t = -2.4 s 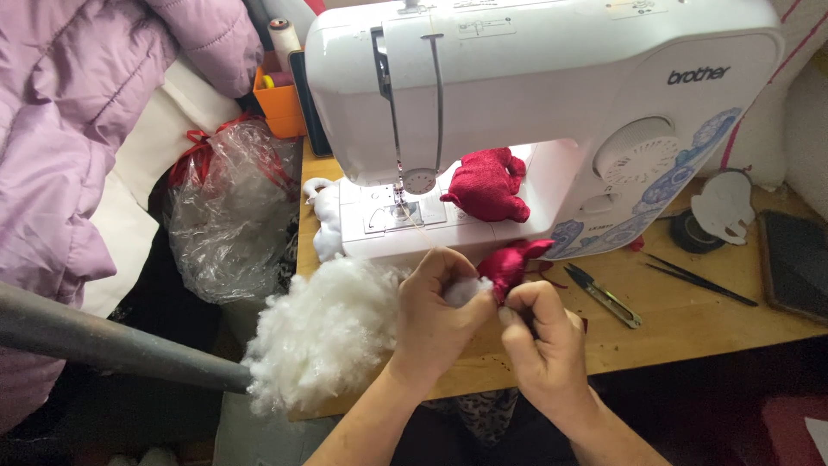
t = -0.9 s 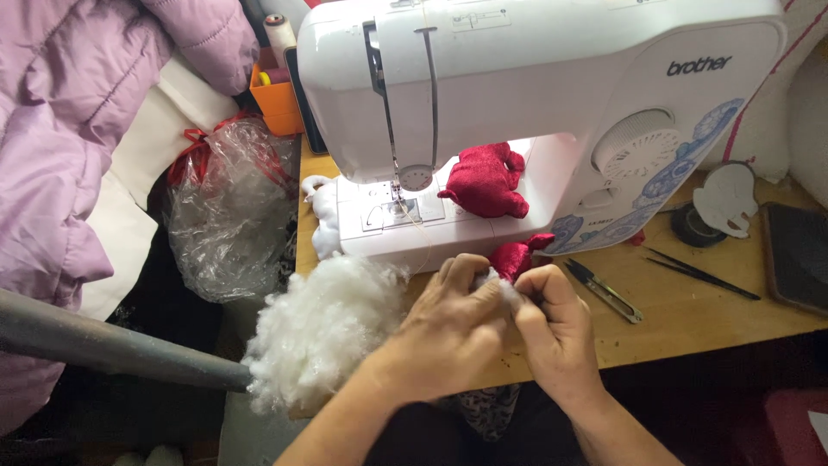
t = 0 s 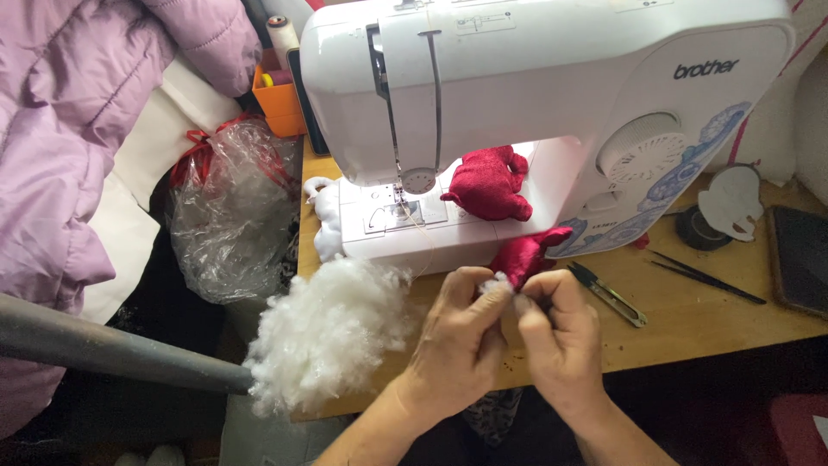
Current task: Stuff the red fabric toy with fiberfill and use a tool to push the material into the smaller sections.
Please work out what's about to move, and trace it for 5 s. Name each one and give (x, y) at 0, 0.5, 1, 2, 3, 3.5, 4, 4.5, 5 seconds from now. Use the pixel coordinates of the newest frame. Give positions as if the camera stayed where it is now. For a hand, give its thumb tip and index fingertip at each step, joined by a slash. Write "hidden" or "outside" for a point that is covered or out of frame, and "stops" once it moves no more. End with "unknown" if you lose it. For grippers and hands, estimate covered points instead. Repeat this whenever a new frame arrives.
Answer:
red satin toy shell: (520, 263) (507, 270) (517, 268) (516, 264) (526, 273) (531, 267) (545, 276) (542, 270) (505, 284)
small tuft of white fiberfill: (497, 285) (485, 289) (499, 285) (499, 277) (510, 319) (493, 313) (472, 305) (467, 284) (437, 292)
left hand: (492, 324)/(513, 284) (490, 291)/(476, 285) (499, 310)/(503, 314) (486, 316)/(503, 281) (517, 326)/(523, 322) (520, 340)/(537, 325) (501, 347)/(525, 322) (494, 321)/(494, 303) (459, 335)/(446, 307)
right hand: (524, 301)/(527, 306) (515, 308)/(515, 314) (521, 306)/(522, 312) (524, 297)/(524, 304) (541, 287)/(522, 274) (540, 268)/(522, 242) (514, 332)/(508, 291) (641, 251)/(597, 228) (616, 243)/(618, 240)

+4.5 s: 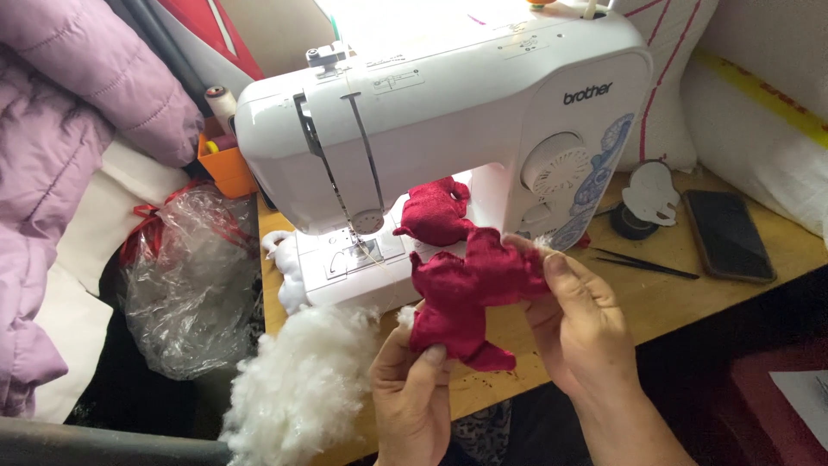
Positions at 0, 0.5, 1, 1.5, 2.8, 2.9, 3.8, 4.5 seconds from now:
red satin toy shell: (472, 290) (447, 308) (444, 299) (469, 290) (477, 273) (477, 273) (491, 274) (509, 293)
small tuft of white fiberfill: (406, 316) (384, 329) (388, 325) (436, 339) hidden hidden hidden hidden
left hand: (439, 347)/(435, 330) (413, 366)/(395, 341) (413, 355)/(402, 343) (486, 366)/(476, 342) (459, 343)/(478, 329) (457, 336)/(477, 316) (460, 332)/(474, 280) (496, 366)/(511, 328)
right hand: (551, 258)/(513, 243) (532, 253)/(533, 250) (518, 288)/(488, 257) (468, 286)/(461, 261) (487, 271)/(472, 256) (486, 271)/(469, 260) (484, 265)/(463, 290) (523, 265)/(473, 240)

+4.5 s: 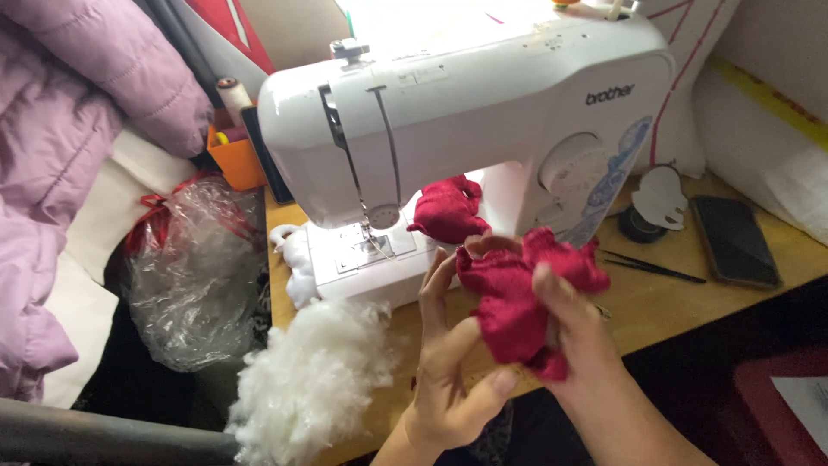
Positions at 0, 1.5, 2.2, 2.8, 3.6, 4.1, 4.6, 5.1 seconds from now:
red satin toy shell: (524, 295) (499, 292) (514, 290) (518, 286) (519, 281) (537, 288) (517, 296) (574, 318)
left hand: (512, 368)/(526, 330) (496, 336)/(465, 339) (488, 319)/(507, 270) (521, 373)/(520, 337) (489, 325)/(485, 321) (507, 344)/(537, 325) (481, 324)/(499, 294) (560, 382)/(558, 319)
right hand: (539, 268)/(485, 242) (507, 268)/(497, 255) (498, 286)/(482, 293) (534, 267)/(497, 276) (520, 264)/(518, 260) (536, 289)/(516, 273) (495, 321)/(477, 289) (578, 315)/(548, 277)

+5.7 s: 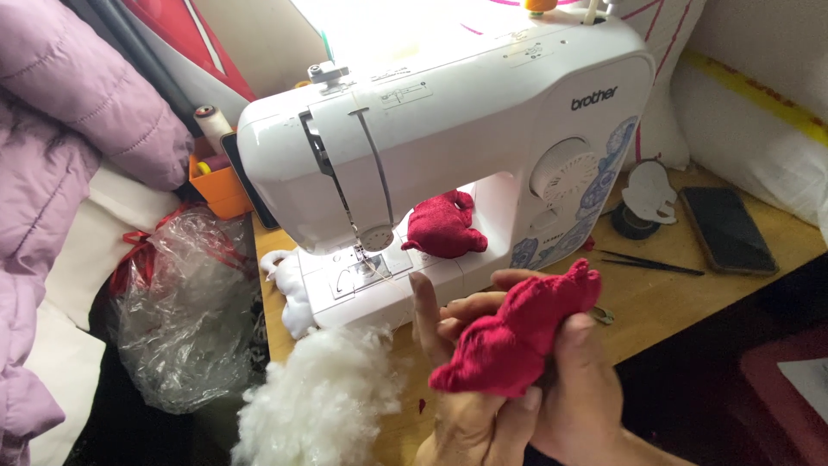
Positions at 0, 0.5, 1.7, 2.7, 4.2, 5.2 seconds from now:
red satin toy shell: (515, 337) (493, 319) (489, 332) (525, 286) (520, 296) (503, 315)
left hand: (529, 384)/(538, 337) (529, 333)/(505, 309) (480, 327)/(505, 291) (532, 359)/(536, 311) (506, 301)/(499, 294) (513, 338)/(501, 295)
right hand: (584, 323)/(498, 292) (515, 348)/(534, 321) (502, 343)/(483, 310) (531, 268)/(519, 246) (507, 296)/(480, 310) (509, 282)/(482, 315)

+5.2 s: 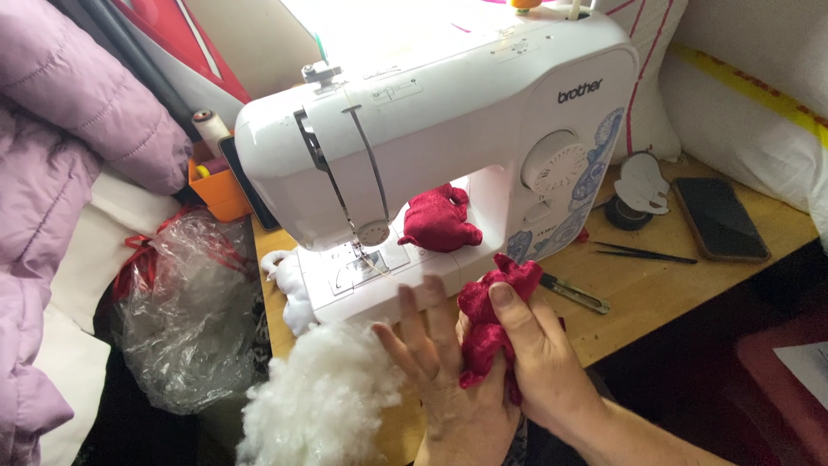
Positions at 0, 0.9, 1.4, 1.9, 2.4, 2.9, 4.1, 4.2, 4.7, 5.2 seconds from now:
red satin toy shell: (492, 317) (466, 340) (460, 337) (440, 314) (440, 311) (432, 308) (435, 311) stops
black tweezers: (646, 252) (646, 252) (608, 244) (566, 390) (588, 397) (512, 394) (509, 365) (507, 360) stops
left hand: (503, 341)/(489, 297) (458, 344)/(445, 317) (435, 319)/(442, 316) (408, 302)/(422, 291) (406, 297)/(418, 286) (397, 299)/(408, 283) (405, 304)/(409, 293) (401, 304)/(408, 290) (402, 303)/(413, 290) (412, 301)/(423, 291)
right hand: (497, 284)/(471, 318) (515, 291)/(497, 278) (624, 253)/(635, 250) (575, 402)/(562, 376) (598, 401)/(618, 378) (529, 402)/(520, 392) (536, 370)/(528, 361) (540, 367)/(531, 361) (535, 369)/(527, 359) (532, 366)/(526, 359)

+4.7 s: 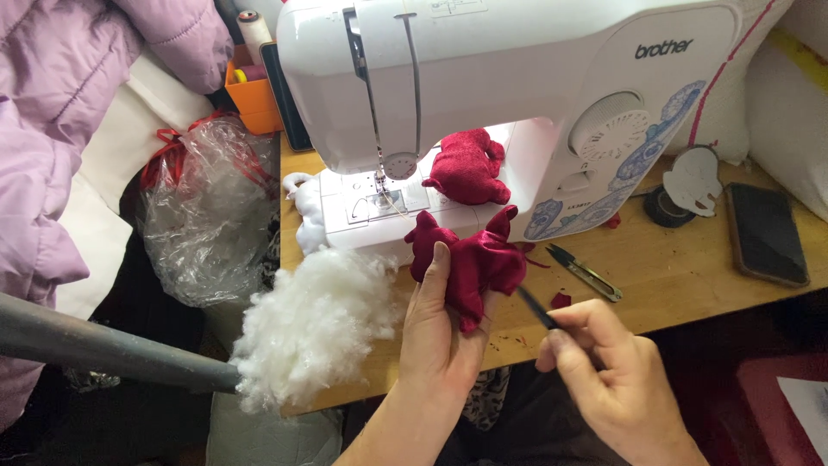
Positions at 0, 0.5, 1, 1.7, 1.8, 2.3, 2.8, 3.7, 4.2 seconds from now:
red satin toy shell: (468, 261) (470, 267) (479, 288) (497, 297) (495, 296) (496, 305) (512, 312) (504, 312) (493, 312)
black tweezers: (547, 320) (547, 314) (545, 321) (548, 332) (550, 331) (564, 343) (581, 321) (562, 298) (555, 308)
left hand: (439, 248)/(450, 239) (447, 249)/(458, 243) (480, 309)/(464, 293) (499, 301)/(500, 304) (497, 301)/(498, 305) (498, 312)/(498, 314) (516, 313)/(518, 312) (502, 319)/(502, 320) (492, 327)/(496, 318)
right hand: (557, 342)/(551, 331) (554, 338)/(549, 331) (552, 340)/(542, 330) (549, 353)/(542, 347) (551, 352)/(543, 347) (564, 362)/(560, 351) (536, 325)/(536, 312) (519, 314)/(519, 312) (521, 316)/(525, 302)

